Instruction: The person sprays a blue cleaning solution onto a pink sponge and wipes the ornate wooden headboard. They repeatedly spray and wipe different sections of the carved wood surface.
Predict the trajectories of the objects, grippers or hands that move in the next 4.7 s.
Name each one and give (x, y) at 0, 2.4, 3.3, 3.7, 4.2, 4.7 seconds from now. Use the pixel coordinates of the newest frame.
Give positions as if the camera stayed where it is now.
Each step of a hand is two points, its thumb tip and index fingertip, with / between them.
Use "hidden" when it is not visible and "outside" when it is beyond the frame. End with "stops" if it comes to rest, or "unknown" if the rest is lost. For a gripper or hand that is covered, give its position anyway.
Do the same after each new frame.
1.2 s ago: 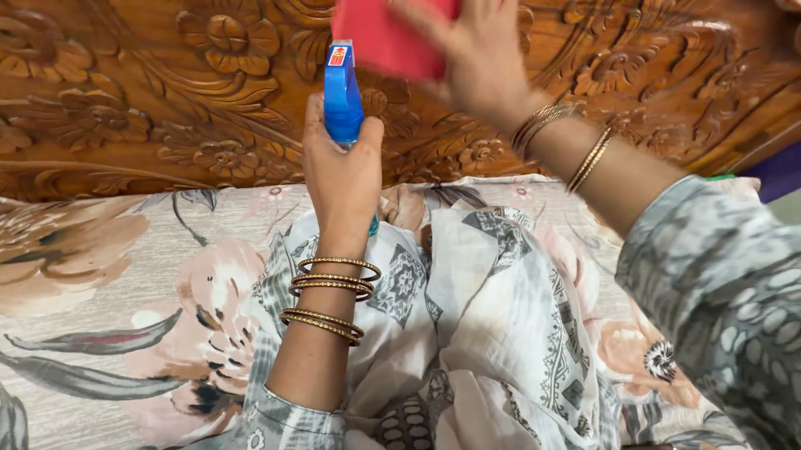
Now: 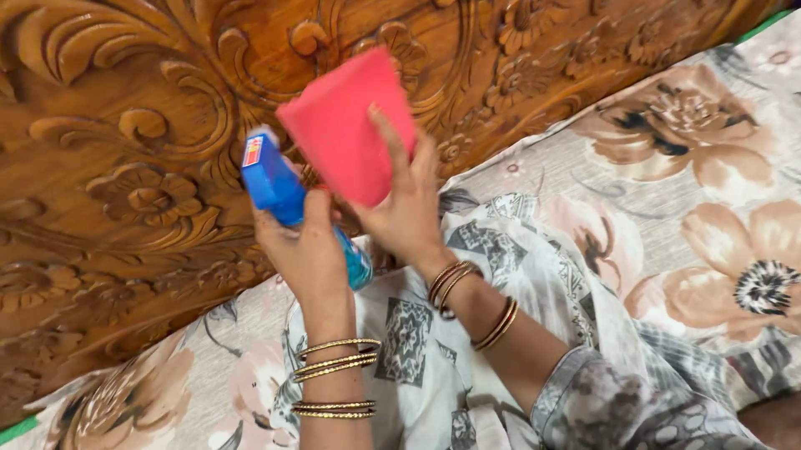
blue spray bottle: (298, 212) (262, 238) (251, 249) (239, 254) (243, 261) (227, 264)
pink sponge cloth: (350, 125) (418, 101) (441, 94) (362, 112) (391, 110) (453, 94)
left hand: (320, 186)/(290, 161) (286, 220)/(262, 195) (274, 226)/(240, 199) (261, 230)/(226, 205) (263, 234)/(231, 210) (251, 236)/(216, 212)
right hand: (344, 195)/(385, 106) (405, 92)/(476, 51) (424, 89)/(507, 59) (366, 147)/(402, 73) (367, 127)/(452, 75) (433, 128)/(491, 70)

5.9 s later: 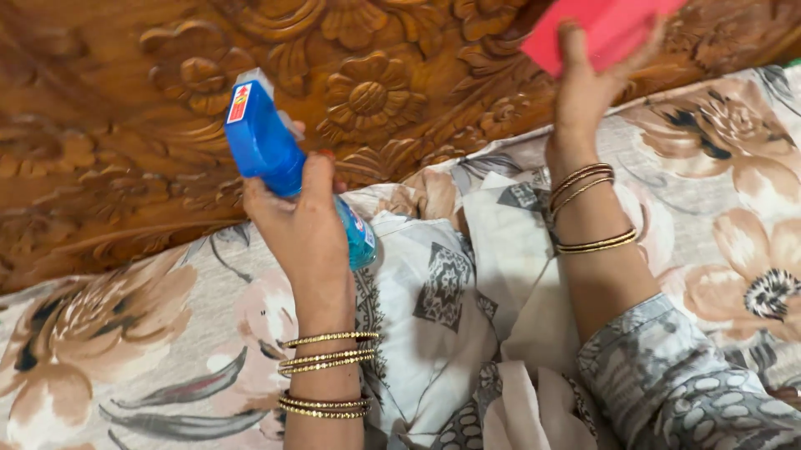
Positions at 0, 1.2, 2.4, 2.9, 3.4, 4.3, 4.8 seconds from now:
blue spray bottle: (293, 179) (305, 172) (301, 159) (322, 155) (345, 159) (393, 122) (407, 141)
pink sponge cloth: (601, 25) (371, 54) outside outside (494, 70) (595, 38) outside
left hand: (323, 152)/(291, 119) (334, 149)/(299, 112) (328, 127)/(297, 93) (353, 129)/(318, 96) (378, 130)/(345, 97) (412, 116)/(386, 102) (422, 137)/(401, 125)
right hand: (560, 37)/(659, 6) (380, 116)/(421, 14) (441, 15)/outside (529, 58)/outside (521, 123)/(482, 53) (581, 116)/(644, 2) (560, 22)/outside

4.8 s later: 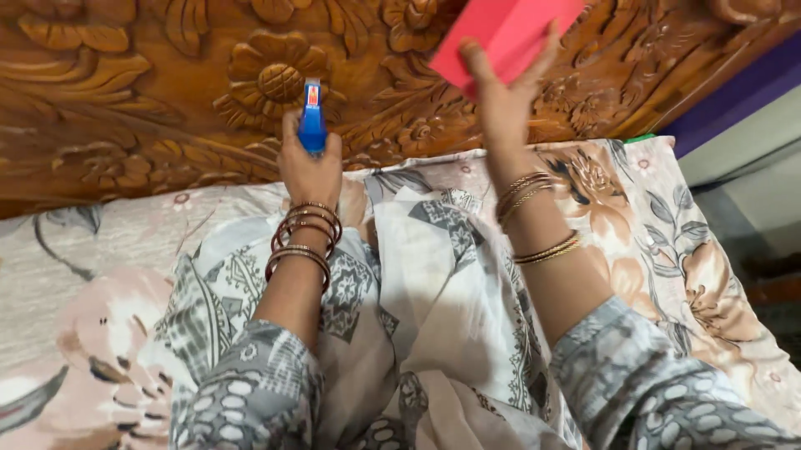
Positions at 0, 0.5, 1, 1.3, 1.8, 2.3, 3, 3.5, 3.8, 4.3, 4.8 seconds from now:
blue spray bottle: (312, 135) (313, 140) (314, 140) (310, 140) (312, 143) (313, 144) (318, 143) (325, 143) (327, 141) (273, 144) (288, 156)
pink sponge cloth: (507, 35) (433, 79) (409, 73) (437, 42) (418, 103) (437, 43) outside (441, 62) outside outside outside
left hand: (329, 134)/(308, 118) (331, 135)/(317, 130) (332, 138)/(321, 136) (329, 135)/(320, 130) (330, 136)/(318, 135) (330, 138)/(316, 134) (335, 138)/(322, 134) (343, 141)/(330, 132) (348, 139)/(331, 128) (303, 132)/(281, 126) (313, 151)/(290, 141)
right hand: (467, 53)/(556, 22) (425, 135)/(479, 39) (397, 139)/(438, 43) (413, 95)/outside (418, 161)/(427, 77) (411, 87)/(467, 9) (449, 60)/outside (437, 136)/(456, 41) (443, 51)/outside (381, 92)/outside unknown

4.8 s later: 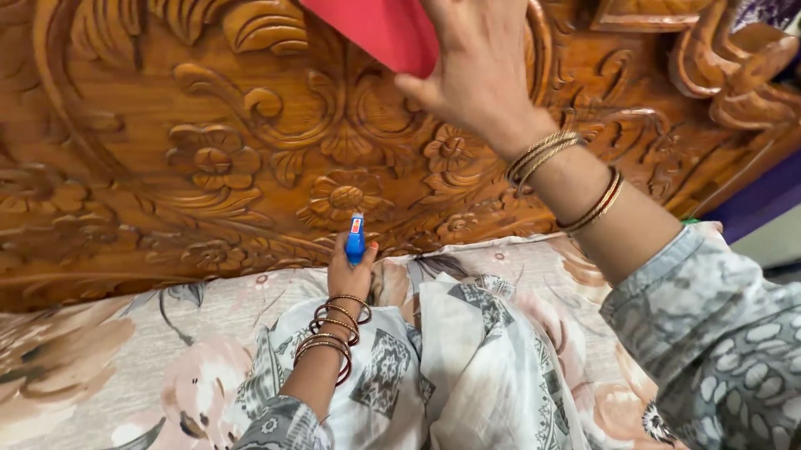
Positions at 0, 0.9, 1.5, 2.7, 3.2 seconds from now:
pink sponge cloth: (399, 136) (360, 118) (245, 140) (560, 170) (486, 166)

